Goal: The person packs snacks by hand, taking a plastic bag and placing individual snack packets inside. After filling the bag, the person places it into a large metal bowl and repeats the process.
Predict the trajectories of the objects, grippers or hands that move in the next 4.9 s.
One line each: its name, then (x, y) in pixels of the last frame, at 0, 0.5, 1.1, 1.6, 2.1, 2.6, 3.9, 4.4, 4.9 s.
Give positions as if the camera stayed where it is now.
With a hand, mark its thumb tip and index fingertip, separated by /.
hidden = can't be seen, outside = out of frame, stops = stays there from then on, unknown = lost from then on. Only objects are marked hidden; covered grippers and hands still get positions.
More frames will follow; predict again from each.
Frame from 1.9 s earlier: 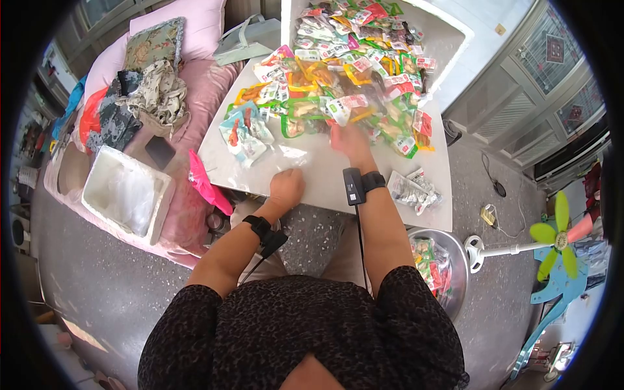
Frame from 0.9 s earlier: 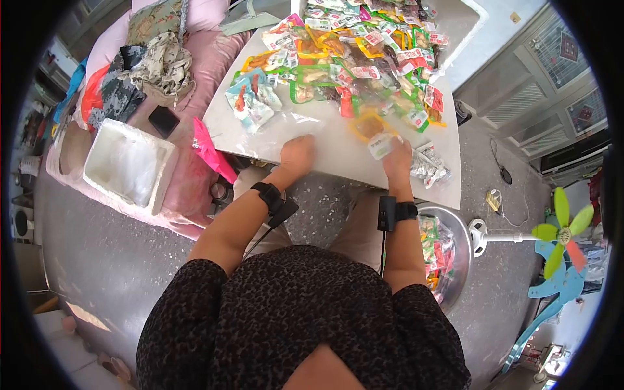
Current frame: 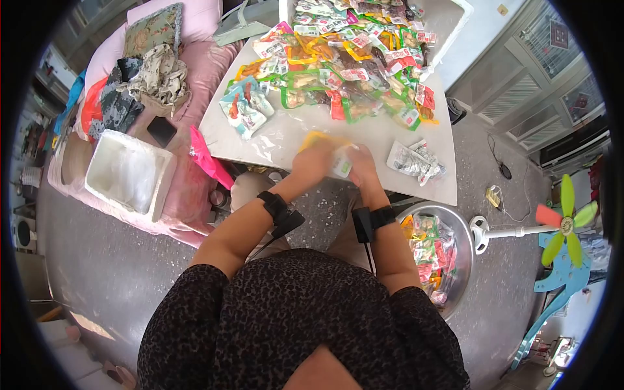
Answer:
clear plastic zip bag: (302, 139) (292, 139) (288, 131) (288, 131) (282, 131) (271, 133) (290, 131) stops
yellow-edged snack packet: (325, 151) (306, 134) (293, 129) (294, 129) (288, 128) (281, 131) (294, 129) stops
yellow-edged snack packet: hidden hidden hidden hidden hidden hidden (351, 138) (349, 142) (352, 155)
left hand: (331, 154)/(330, 150) (326, 154)/(323, 154) (317, 156)/(316, 154) (316, 157)/(316, 152) (317, 157)/(319, 149) (320, 157)/(321, 147) (316, 157)/(314, 157) stops
right hand: (348, 148)/(345, 144) (332, 145)/(331, 145) (339, 103)/(337, 103) (321, 95)/(322, 94) (278, 95)/(278, 93) (261, 97)/(261, 93) (349, 162)/(350, 157) (351, 150)/(355, 128) (359, 149)/(362, 145)

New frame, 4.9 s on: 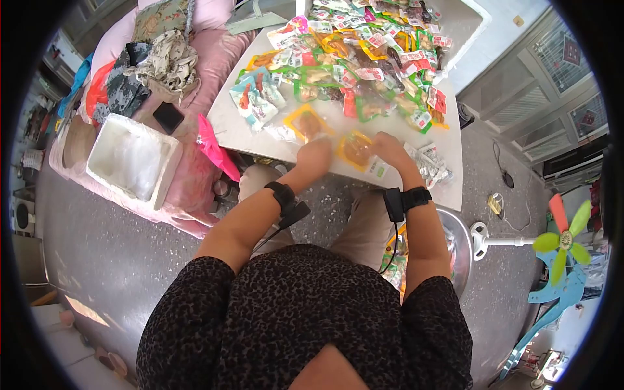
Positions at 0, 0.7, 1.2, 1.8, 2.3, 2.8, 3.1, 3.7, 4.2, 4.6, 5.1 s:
clear plastic zip bag: (303, 128) (308, 134) (310, 140) (309, 142) (309, 139) (309, 137) (307, 138) (303, 141) (302, 142) (303, 140) (305, 147)
yellow-edged snack packet: (308, 126) (311, 132) (306, 135) (305, 138) (304, 135) (306, 133) (304, 136) (300, 138) (298, 138) (299, 137) (302, 145)
yellow-edged snack packet: (363, 154) (364, 168) (330, 157) (313, 145) (311, 140) (313, 136) (311, 138) (307, 142) (305, 143) (307, 141) (310, 149)
yellow-edged snack packet: (439, 121) (439, 121) (439, 121) (439, 121) (439, 121) (436, 120) (445, 136) (368, 161) (358, 163) (359, 171) (370, 180)
left hand: (328, 150)/(326, 150) (333, 144)/(333, 144) (346, 158)/(347, 152) (342, 156)/(341, 154) (336, 163)/(335, 162) (337, 164)/(337, 160) (336, 163)/(335, 161) (330, 165)/(327, 162) (331, 166)/(328, 164) (333, 168)/(330, 165) (339, 164)/(335, 163)
right hand: (370, 149)/(374, 144) (374, 159)/(376, 159) (351, 156)/(351, 152) (343, 150)/(341, 147) (446, 129)/(446, 133) (440, 125)/(440, 126) (450, 145)/(450, 141) (368, 185)/(374, 176) (369, 163)/(386, 141) (378, 169)/(375, 161) (388, 184)/(386, 172)

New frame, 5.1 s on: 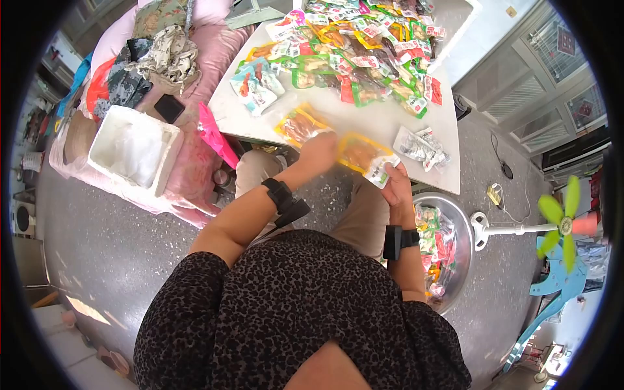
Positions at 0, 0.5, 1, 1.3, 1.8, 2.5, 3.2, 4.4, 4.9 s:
clear plastic zip bag: (303, 129) (310, 132) (309, 133) (306, 132) (313, 136) (326, 135) (356, 171) (443, 267) (438, 281)
yellow-edged snack packet: (368, 159) (340, 157) (314, 134) (308, 132) (309, 133) (324, 142) (347, 174) hidden (438, 280)
left hand: (336, 144)/(333, 144) (344, 151)/(339, 150) (340, 155)/(336, 156) (339, 158)/(337, 152) (317, 173)/(329, 161) (316, 102)/(324, 104) (342, 148)/(342, 149) (329, 186)/(326, 185) (305, 188)/(303, 190)
right hand: (385, 163)/(382, 151) (355, 160)/(351, 148) (341, 155)/(337, 156) (325, 159)/(322, 160) (358, 156)/(357, 153) (362, 117)/(362, 105) (392, 178)/(393, 172) (456, 266)/(456, 266) (425, 295)/(425, 295)

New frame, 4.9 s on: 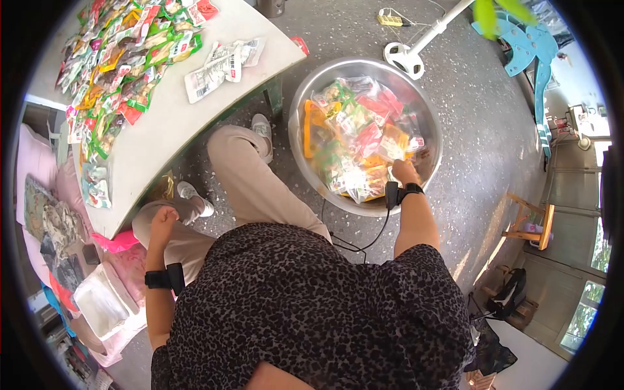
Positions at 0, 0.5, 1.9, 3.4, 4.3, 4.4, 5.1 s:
clear plastic zip bag: hidden hidden (79, 276) (140, 238) (140, 204) (140, 207) (130, 207)
left hand: (173, 213)/(175, 215) (160, 218)/(161, 217) (82, 279)/(83, 273) (112, 250)/(118, 223) (117, 211)/(107, 209) (136, 200)/(127, 194) (147, 183)/(146, 181)
right hand: (395, 168)/(396, 167) (263, 132)/(263, 126) (197, 168)/(191, 165) (139, 209)/(136, 218) (145, 169)/(148, 166) (146, 169)/(147, 167) (141, 171)/(140, 168)

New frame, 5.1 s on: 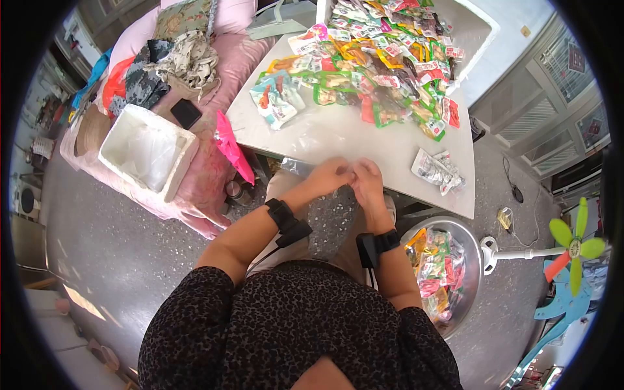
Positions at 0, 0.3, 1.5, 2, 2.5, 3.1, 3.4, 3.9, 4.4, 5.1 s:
clear plastic zip bag: (310, 164) (311, 158) (313, 151) (309, 162) (309, 138) (327, 130) (328, 130) (329, 130) (327, 131) (325, 135)
dark snack packet with red and white label: hidden hidden hidden hidden hidden hidden hidden (375, 110) (365, 127) (395, 154)
left hand: (351, 177)/(345, 171) (351, 173)/(347, 170) (348, 162)/(345, 166) (339, 161)/(338, 163) (332, 164)/(336, 145) (340, 153)/(338, 152) stops
right hand: (356, 164)/(355, 160) (358, 163)/(360, 159) (355, 157)/(355, 153) (350, 161)/(350, 156) (345, 151)/(346, 147) (407, 125)/(406, 124) (402, 112)/(404, 110) (380, 145)/(378, 146) (370, 117)/(379, 114) (415, 158)/(417, 155)

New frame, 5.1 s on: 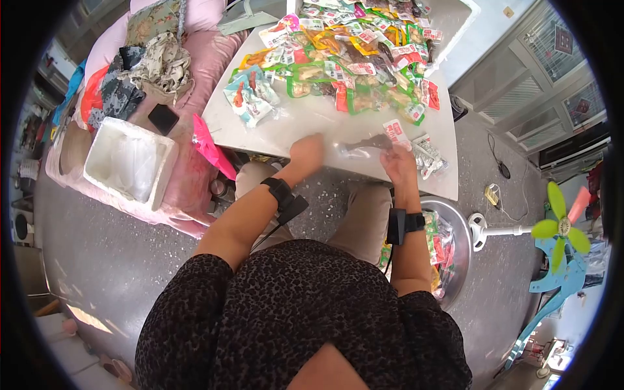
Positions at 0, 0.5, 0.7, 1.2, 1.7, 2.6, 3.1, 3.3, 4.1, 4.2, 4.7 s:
clear plastic zip bag: (300, 129) (308, 131) (308, 131) (316, 131) (317, 135) (309, 130) (308, 126) (310, 124) stops
dark snack packet with red and white label: (372, 143) (372, 147) (368, 149) (363, 149) (341, 144) (320, 128) stops
dark snack packet with red and white label: hidden hidden hidden hidden hidden (386, 55) (386, 55) (386, 55) (377, 99) (367, 120) (365, 135)
left hand: (320, 144)/(317, 144) (331, 149)/(328, 149) (333, 153)/(331, 150) (337, 151)/(336, 147) (344, 158)/(343, 156) (336, 158)/(339, 152) (339, 152)/(337, 151) stops
right hand: (393, 146)/(395, 143) (388, 154)/(390, 152) (382, 159)/(382, 158) (380, 163)/(379, 162) (352, 160)/(347, 157) (341, 149)/(340, 150) (384, 108)/(386, 106) (393, 87)/(395, 85) (377, 123)/(378, 124) (363, 142)/(362, 143) (381, 127)/(392, 118)

